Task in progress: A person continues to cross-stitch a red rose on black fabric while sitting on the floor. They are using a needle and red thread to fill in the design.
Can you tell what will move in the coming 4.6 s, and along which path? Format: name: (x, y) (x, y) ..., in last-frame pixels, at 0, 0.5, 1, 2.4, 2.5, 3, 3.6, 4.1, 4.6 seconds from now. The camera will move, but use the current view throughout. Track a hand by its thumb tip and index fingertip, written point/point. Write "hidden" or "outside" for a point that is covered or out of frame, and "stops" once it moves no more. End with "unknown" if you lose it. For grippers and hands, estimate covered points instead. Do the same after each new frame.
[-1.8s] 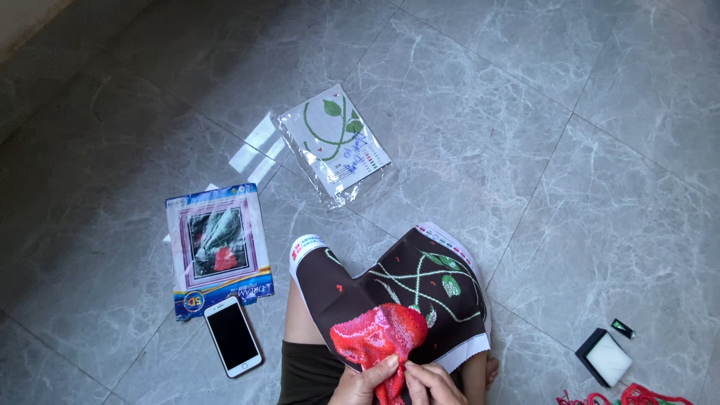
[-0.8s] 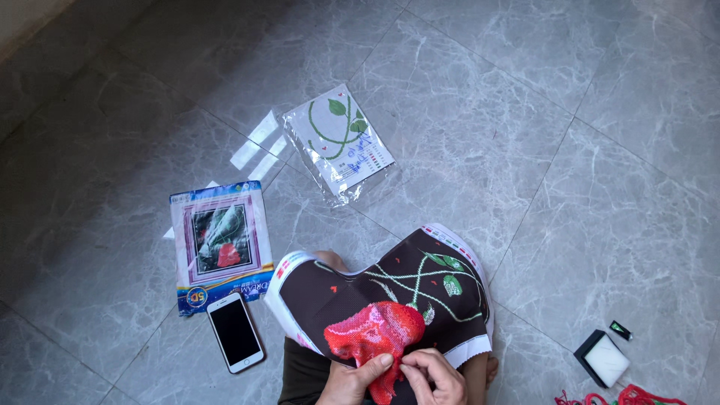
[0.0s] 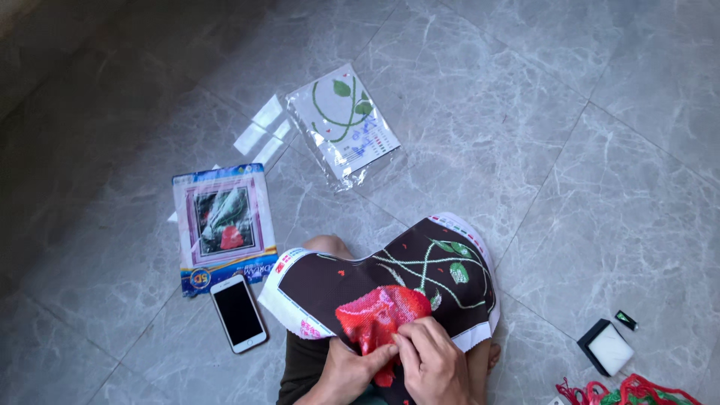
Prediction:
needle with red thread: (395, 333) (413, 272) (578, 124) (375, 339) (375, 338) (370, 342) (370, 344) (367, 345) (362, 342)
left hand: (396, 341)/(386, 324) (383, 357)/(367, 320) (378, 359)/(362, 323) (381, 357)/(369, 325) (380, 357)/(369, 325) (381, 359)/(371, 325) (380, 359)/(371, 327) (376, 356)/(365, 323) (375, 355)/(364, 324)
right hand: (400, 333)/(400, 335) (428, 227)/(423, 228) (629, 81)/(624, 84) (400, 353)/(389, 344) (400, 352)/(390, 343) (399, 351)/(389, 344) (398, 353)/(388, 346) (397, 350)/(385, 343) (394, 347)/(383, 340)

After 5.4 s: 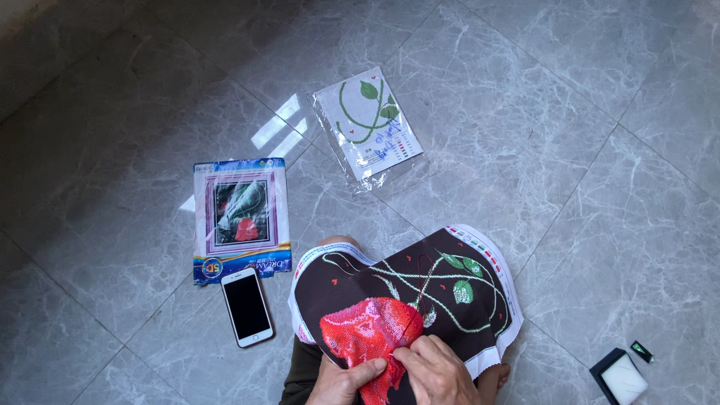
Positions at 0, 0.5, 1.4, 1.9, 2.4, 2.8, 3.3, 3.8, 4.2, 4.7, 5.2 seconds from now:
black cross-stitch fabric with red rose: (399, 306) (400, 306) (386, 290) (380, 297) (396, 281) (401, 283) (372, 297) (389, 296) (395, 297) (402, 299) (402, 299)
needle with red thread: (393, 352) (384, 354) (481, 301) (481, 301) (481, 301) (481, 301) (481, 301) (481, 301) (456, 342) (436, 344) (431, 349)
left hand: (384, 361)/(373, 330) (388, 366)/(379, 334) (310, 323)/(303, 294) (396, 282)/(404, 284) (300, 337)/(300, 344) (342, 277)/(319, 254) (321, 363)/(316, 350) (387, 344)/(384, 341) (389, 363)/(398, 358) (419, 351)/(427, 336) (410, 346)/(420, 334)
right hand: (405, 358)/(394, 350) (384, 359)/(387, 351) (485, 309)/(491, 315) (492, 234)/(501, 238) (499, 267)/(506, 272) (464, 347)/(469, 336) (478, 318)/(481, 292) (479, 302)/(485, 283) (434, 355)/(441, 349) (436, 347)/(445, 332) (407, 340)/(403, 339)

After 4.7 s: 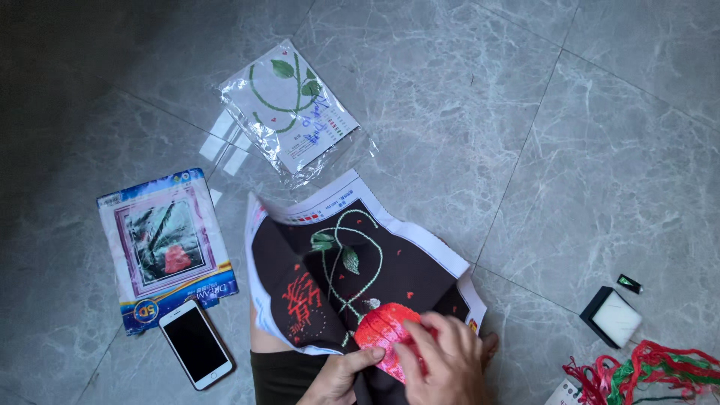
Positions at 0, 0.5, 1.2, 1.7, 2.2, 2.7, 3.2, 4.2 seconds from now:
left hand: (383, 349)/(394, 327) (377, 343)/(388, 326) (375, 335)/(378, 314) (379, 334)/(379, 313) (390, 334)/(390, 316) (385, 322)/(378, 302) (381, 322)/(368, 301) (395, 339)/(387, 319)
right hand: (399, 342)/(405, 323) (364, 343)/(361, 342) (399, 347)/(403, 346) (400, 344)/(401, 343) (400, 341)/(399, 336) (404, 340)/(401, 337) (401, 344)/(399, 342) (403, 358)/(404, 353)

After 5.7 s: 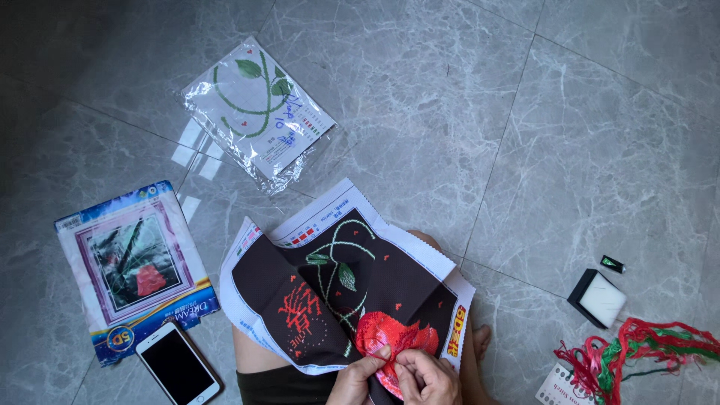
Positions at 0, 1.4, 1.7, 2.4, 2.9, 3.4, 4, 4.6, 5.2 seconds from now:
left hand: (389, 350)/(398, 343) (390, 350)/(391, 346) (389, 356)/(391, 346) (390, 353)/(390, 347) (392, 350)/(393, 345) (394, 348)/(392, 343) (389, 343)/(377, 324) stops

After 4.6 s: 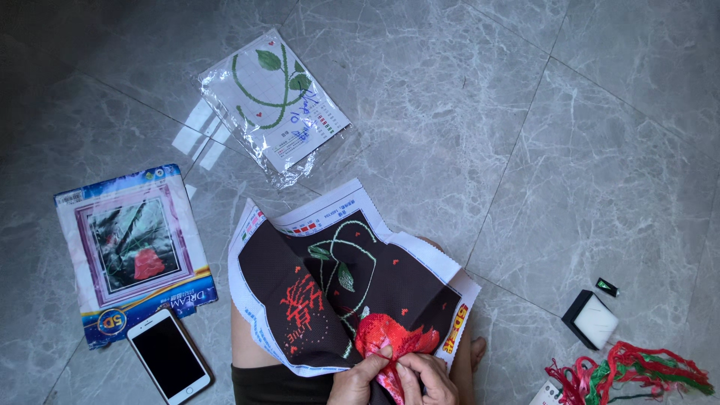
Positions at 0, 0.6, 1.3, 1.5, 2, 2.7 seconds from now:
needle with red thread: (397, 360) (395, 363) (384, 335) (400, 298) (397, 284) (605, 171)
right hand: (399, 361)/(398, 360) (399, 362)/(405, 368) (390, 337)/(388, 343) (404, 301)/(404, 311) (406, 275)/(400, 281) (667, 137)/(657, 133)

